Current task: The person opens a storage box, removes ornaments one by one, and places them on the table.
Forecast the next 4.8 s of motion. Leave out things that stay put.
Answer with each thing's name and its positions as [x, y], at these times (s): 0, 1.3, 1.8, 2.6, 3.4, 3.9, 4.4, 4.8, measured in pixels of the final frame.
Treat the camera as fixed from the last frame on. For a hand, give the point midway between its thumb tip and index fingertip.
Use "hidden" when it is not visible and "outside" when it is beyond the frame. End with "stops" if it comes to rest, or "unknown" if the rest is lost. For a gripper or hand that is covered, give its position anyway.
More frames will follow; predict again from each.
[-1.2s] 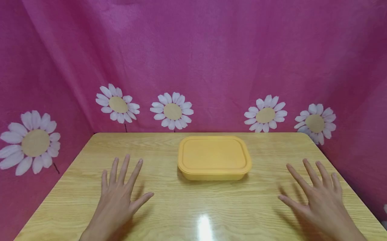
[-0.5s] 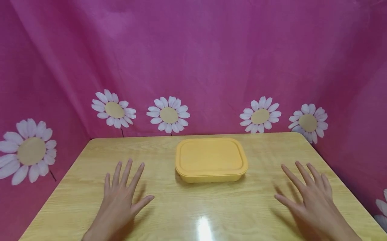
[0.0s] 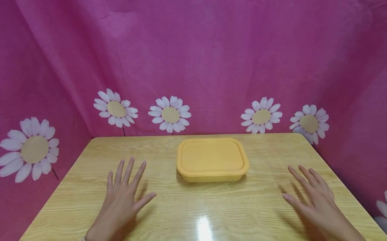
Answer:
left hand: [155, 176] [157, 175] [161, 173] [165, 164] [179, 153] [185, 157] [184, 154] [184, 153]
right hand: [285, 179] [277, 183] [273, 179] [253, 162] [243, 150] [242, 156] [242, 154] [242, 153]

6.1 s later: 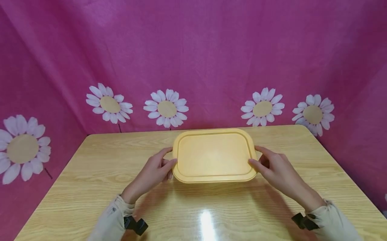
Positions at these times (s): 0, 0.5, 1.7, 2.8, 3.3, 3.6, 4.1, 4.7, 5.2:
yellow plastic box lid: [215, 155] [215, 171] [217, 210] [215, 204] stops
left hand: [180, 153] [179, 166] [179, 204] [179, 194] [174, 169] [175, 160] [179, 155] [183, 155] [184, 157]
right hand: [249, 153] [252, 170] [256, 209] [251, 201] [256, 167] [251, 156] [238, 149] [236, 153] [232, 154]

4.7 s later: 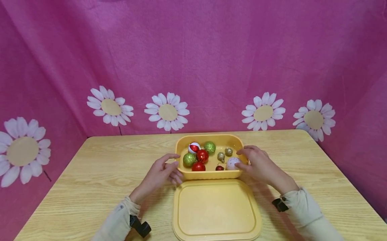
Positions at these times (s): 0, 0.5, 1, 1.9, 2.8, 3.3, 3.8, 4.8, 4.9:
white speckled ball ornament: [234, 165] [234, 164] [233, 162] [235, 156] [250, 145] [262, 142] [266, 148] [265, 154] [265, 154]
right hand: [237, 157] [233, 158] [232, 157] [235, 152] [249, 141] [262, 137] [265, 142] [266, 146] [266, 145]

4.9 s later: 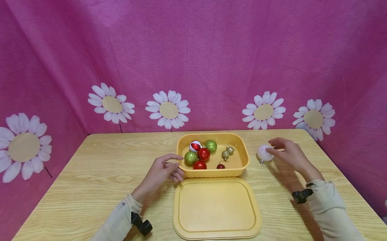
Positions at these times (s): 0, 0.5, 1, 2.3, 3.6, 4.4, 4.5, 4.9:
shiny red ball ornament: [204, 155] [204, 155] [204, 155] [203, 155] [212, 151] [220, 150] [222, 150] [234, 153]
right hand: [266, 144] [258, 141] [237, 140] [204, 153] [209, 150] [217, 148] [220, 148] [232, 150]

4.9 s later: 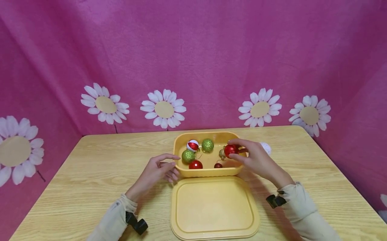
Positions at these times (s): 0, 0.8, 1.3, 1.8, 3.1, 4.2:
shiny red ball ornament: [231, 151] [259, 139] [277, 144] [280, 155] [278, 150] hidden
right hand: [229, 149] [258, 137] [276, 141] [278, 151] [277, 149] [253, 143]

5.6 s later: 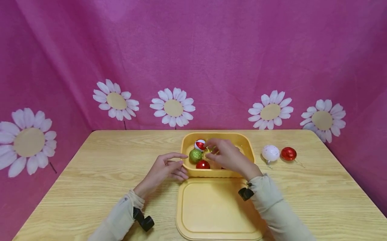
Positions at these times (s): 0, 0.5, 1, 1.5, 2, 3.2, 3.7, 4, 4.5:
shiny red ball ornament: [203, 165] [201, 165] [201, 165] [202, 163] [206, 157] [214, 150] [223, 154] [229, 155] [252, 158]
right hand: [207, 151] [202, 160] [201, 162] [202, 159] [206, 153] [215, 148] [223, 151] [229, 152] [252, 155]

